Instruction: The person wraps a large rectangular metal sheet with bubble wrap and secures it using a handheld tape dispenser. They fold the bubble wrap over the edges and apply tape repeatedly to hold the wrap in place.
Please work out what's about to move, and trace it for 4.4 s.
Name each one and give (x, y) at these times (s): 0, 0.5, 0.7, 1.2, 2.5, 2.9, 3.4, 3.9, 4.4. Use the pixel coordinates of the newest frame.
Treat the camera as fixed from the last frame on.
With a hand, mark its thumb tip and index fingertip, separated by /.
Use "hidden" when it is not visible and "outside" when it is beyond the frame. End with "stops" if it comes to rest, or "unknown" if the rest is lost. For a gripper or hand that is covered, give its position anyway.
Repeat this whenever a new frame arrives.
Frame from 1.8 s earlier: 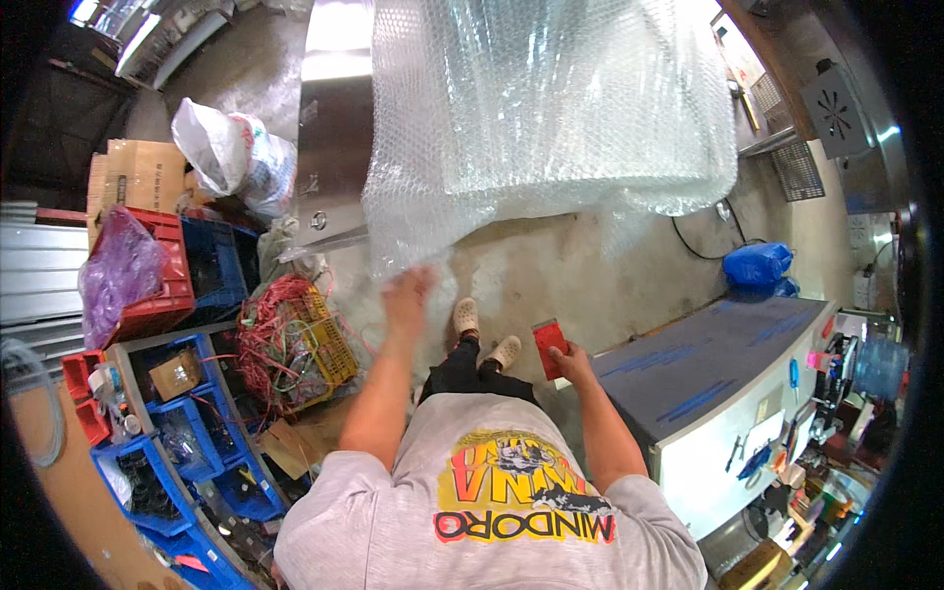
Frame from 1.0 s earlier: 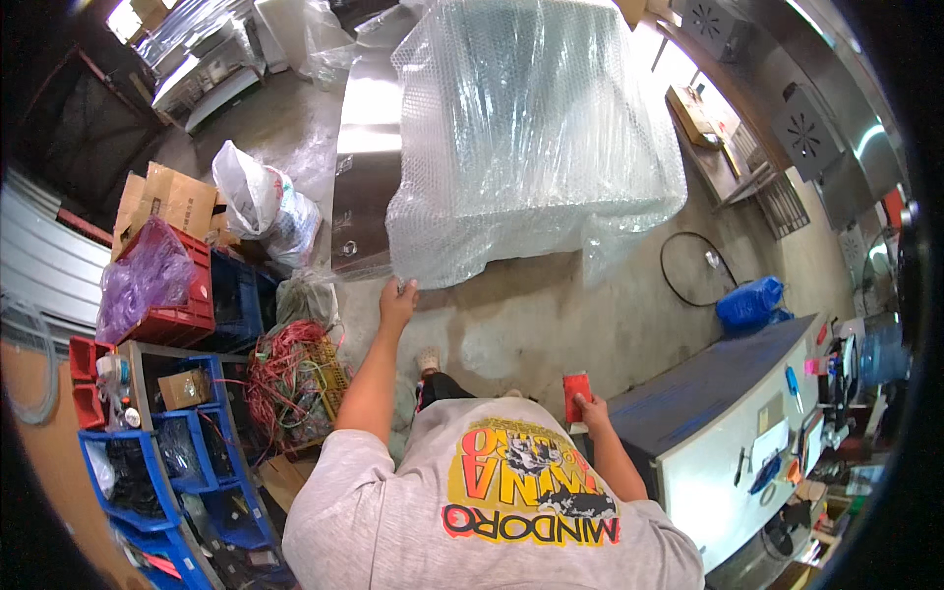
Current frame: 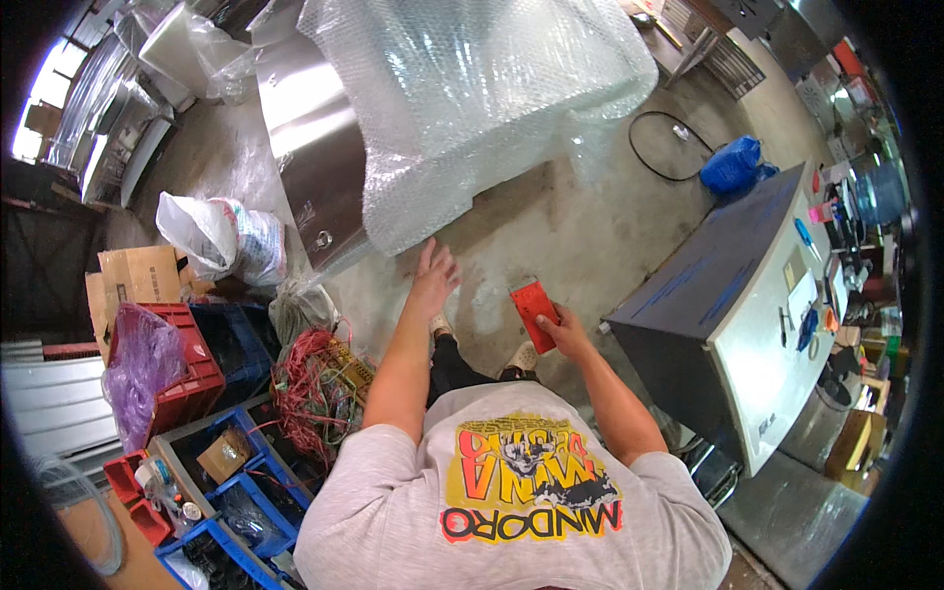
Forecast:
red tape dispenser: (535, 316) (565, 337) (557, 324) (557, 326) (467, 298) (451, 295) (461, 286) (451, 262) (457, 271)
bubble wrap sheet: (475, 83) (471, 90) (469, 89) (488, 96) (488, 96) (488, 96) (488, 96) (488, 96) (482, 120)
left hand: (431, 246)/(427, 239) (412, 223)/(405, 222) (413, 233)/(413, 232) (522, 302)/(536, 298) (405, 231)/(407, 224) (382, 170)/(378, 163) (397, 179)/(394, 173) (400, 208)/(378, 180) (413, 261)/(402, 249)
right hand: (537, 316)/(538, 303) (564, 337)/(566, 329) (561, 328)/(561, 309) (564, 352)/(571, 299) (474, 308)/(481, 274) (459, 312)/(469, 267) (468, 299)/(477, 264) (454, 271)/(464, 240) (463, 280)/(469, 251)

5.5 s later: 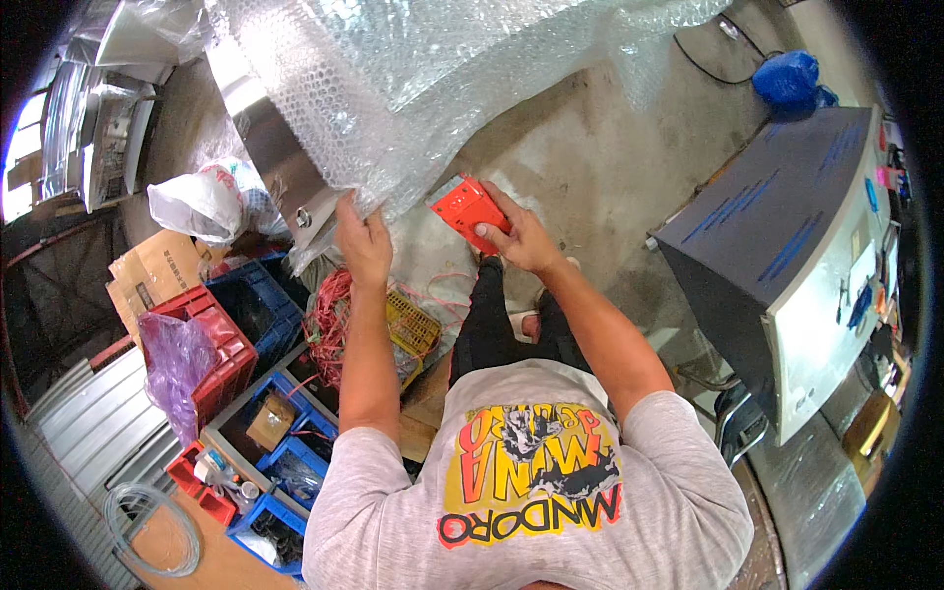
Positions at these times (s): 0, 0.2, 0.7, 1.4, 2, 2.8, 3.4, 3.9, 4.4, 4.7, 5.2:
red tape dispenser: (469, 212) (465, 204) (481, 203) (467, 171) (539, 250) (584, 259) (589, 292) (566, 312) (532, 286) (485, 289) (458, 292)
bubble wrap sheet: (435, 38) (426, 42) (399, 66) (495, 20) outside outside outside stops
left hand: (372, 205)/(357, 190) (372, 204)/(357, 192) (360, 204)/(343, 205) (427, 200)/(447, 185) (418, 163)/(450, 137) (396, 174)/(406, 170) (519, 245)/(521, 245) (541, 278)/(544, 280) (417, 211)/(415, 204) (334, 163)/(336, 156) (354, 206)/(346, 200)
right hand: (479, 228)/(484, 182) (478, 223)/(482, 176) (491, 216)/(490, 179) (471, 182)/(482, 159) (534, 251)/(544, 237) (583, 261)/(589, 240) (599, 311)/(604, 268) (584, 331)/(581, 282) (541, 301)/(544, 252) (489, 304)/(502, 250) (457, 309)/(484, 252)

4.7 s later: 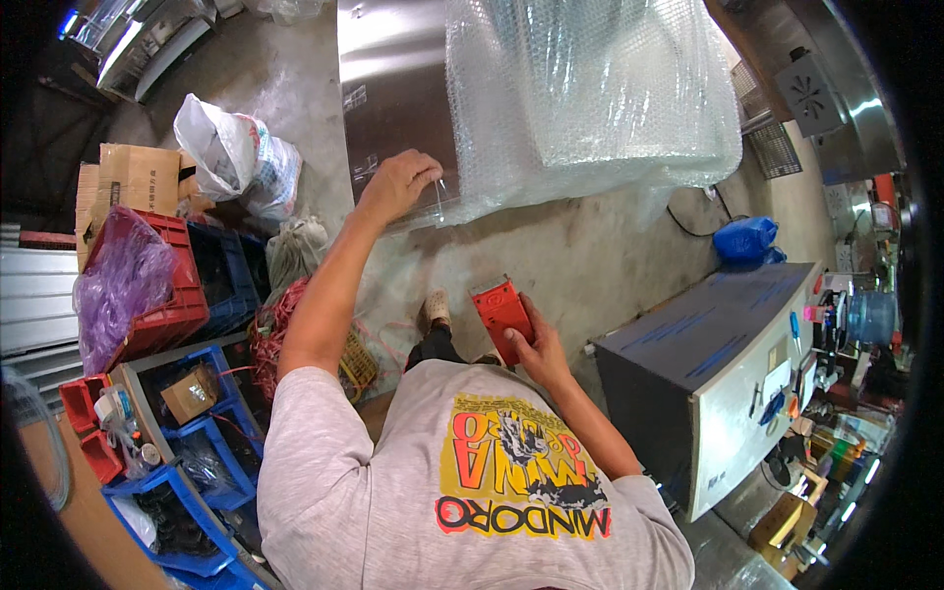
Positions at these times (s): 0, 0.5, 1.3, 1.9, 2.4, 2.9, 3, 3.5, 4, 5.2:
red tape dispenser: (503, 319) (495, 309) (478, 263) (474, 262) (472, 254) (491, 267) (498, 289) (561, 344) (536, 337) (603, 313)
bubble wrap sheet: (590, 88) (590, 88) (590, 88) (590, 88) (590, 88) (582, 106) (582, 108) (591, 78) stops
left hand: (435, 173)/(435, 169) (420, 215)/(412, 208) (439, 228)/(446, 221) (441, 237)/(459, 223) (453, 253)/(462, 244) (435, 220)/(452, 207) (438, 214)/(452, 205) (454, 266)/(456, 250) (469, 213)/(455, 164) (525, 217)/(519, 209)
right hand: (507, 329)/(523, 294) (498, 318)/(520, 287) (484, 272)/(498, 245) (479, 276)/(491, 249) (474, 258)/(488, 240) (487, 263)/(493, 268) (497, 287)/(506, 289) (555, 339)/(566, 340) (533, 334)/(542, 328) (603, 310)/(604, 305)

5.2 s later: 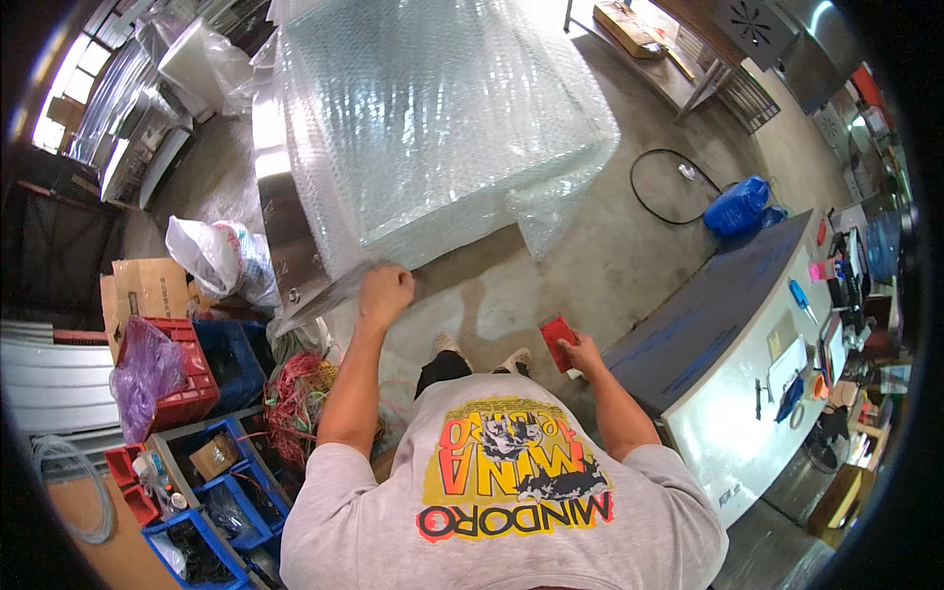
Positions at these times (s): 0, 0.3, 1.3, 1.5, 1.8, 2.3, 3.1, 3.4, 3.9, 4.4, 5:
red tape dispenser: (561, 342) (568, 338) (571, 326) (591, 339) (586, 353) (562, 337) (586, 230) (576, 224) (528, 259) (443, 282) (434, 276)
bubble wrap sheet: (435, 121) (428, 120) (439, 98) (431, 96) (431, 96) (431, 96) (431, 96) (431, 96) (431, 96) (451, 107) (443, 117)
left hand: (417, 279)/(416, 272) (531, 237)/(515, 238) (546, 222)/(562, 202) (580, 256)/(580, 249) (581, 321)/(578, 328) (561, 288)/(554, 293) (596, 132)/(592, 125) (542, 123)/(541, 120) (572, 171)/(566, 164) (517, 215)/(545, 199) (461, 242)/(491, 233)
right hand: (558, 340)/(562, 334) (568, 334)/(570, 330) (579, 331)/(570, 318) (600, 357)/(595, 326) (589, 383)/(608, 330) (564, 366)/(589, 319) (599, 241)/(579, 232) (589, 230)/(568, 225) (543, 267)/(520, 258) (457, 290)/(439, 281) (440, 272)/(425, 277)

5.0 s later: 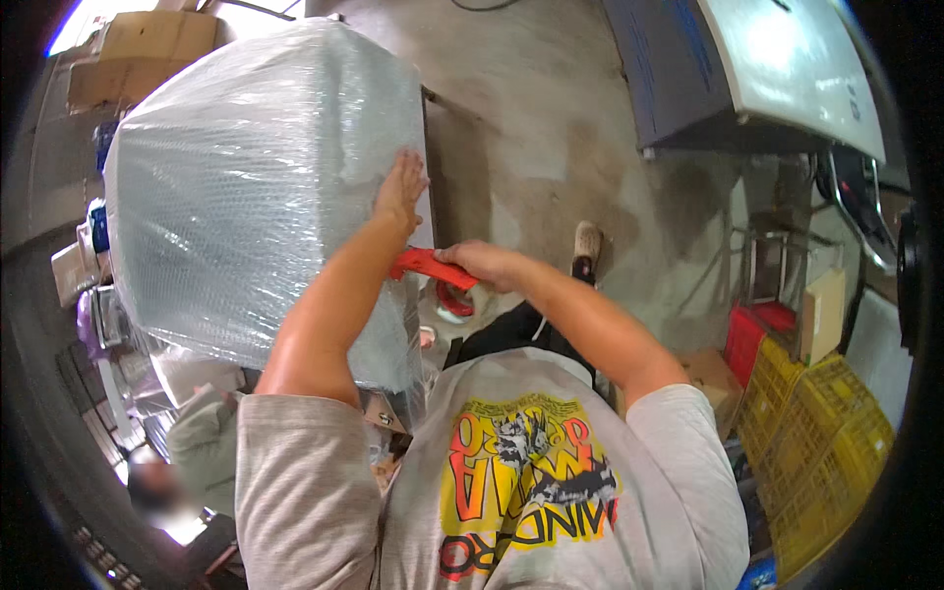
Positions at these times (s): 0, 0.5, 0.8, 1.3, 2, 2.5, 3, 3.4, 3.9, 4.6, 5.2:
red tape dispenser: (435, 270) (544, 274) (609, 230) (623, 144) (471, 75) (459, 75) (475, 94) (495, 134) outside hidden (586, 15)
bubble wrap sheet: (263, 199) (255, 206) (284, 196) stops
left hand: (420, 219)/(427, 182) (438, 207)/(442, 163) (482, 197)/(465, 177) (553, 123)/(574, 124) (254, 125)/(247, 132) (364, 128)/(322, 144) (356, 138)/(342, 154) (353, 142)/(310, 147) (363, 131)/(319, 128) (596, 15)/(659, 14) (322, 112)/(317, 106)
right hand: (434, 262)/(431, 280) (534, 270)/(545, 259) (616, 234)/(606, 206) (656, 159)/(613, 105) (476, 60)/(454, 52) (457, 60)/(439, 55) (477, 83)/(452, 73) (504, 129)/(483, 112) outside unknown

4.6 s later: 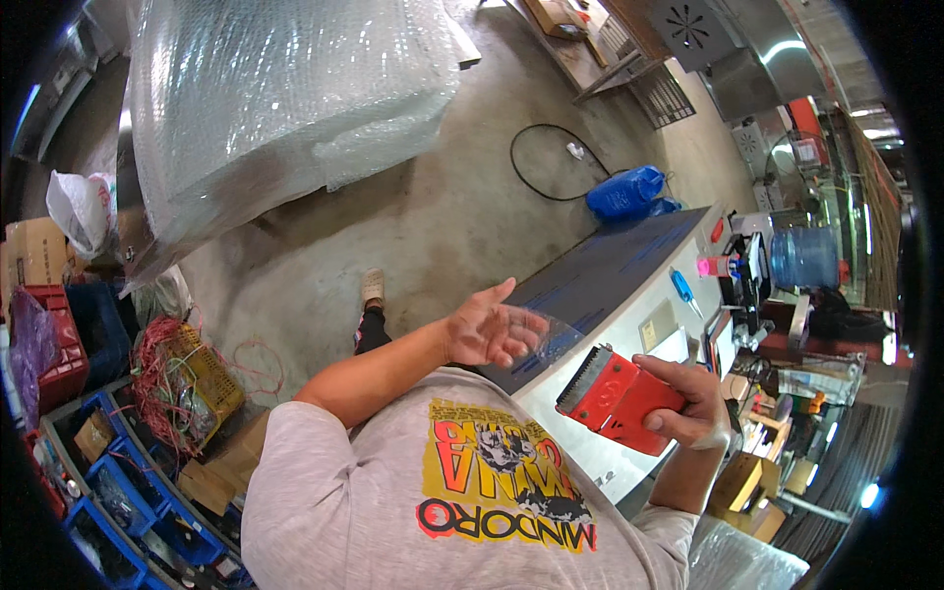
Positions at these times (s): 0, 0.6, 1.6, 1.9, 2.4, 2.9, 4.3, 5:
red tape dispenser: (619, 400) (498, 292) (396, 178) (398, 176) (394, 222) (397, 258) (383, 203) (472, 267)
bubble wrap sheet: (288, 88) (288, 88) (288, 88) (288, 88) (288, 88) (288, 88) (298, 88) (295, 3)
left hand: (513, 286)/(539, 327) (364, 112)/(370, 100) (347, 49)/(345, 19) (351, 147)/(333, 129) (341, 130)/(329, 115) (336, 127)/(336, 99) (331, 188)/(351, 174) (381, 213)/(397, 217)
right hand: (643, 425)/(638, 358) (513, 303)/(510, 259) (404, 169)/(413, 154) (407, 172)/(414, 154) (402, 231)/(413, 205) (401, 261)/(411, 241) (374, 204)/(382, 189) (475, 262)/(481, 254)

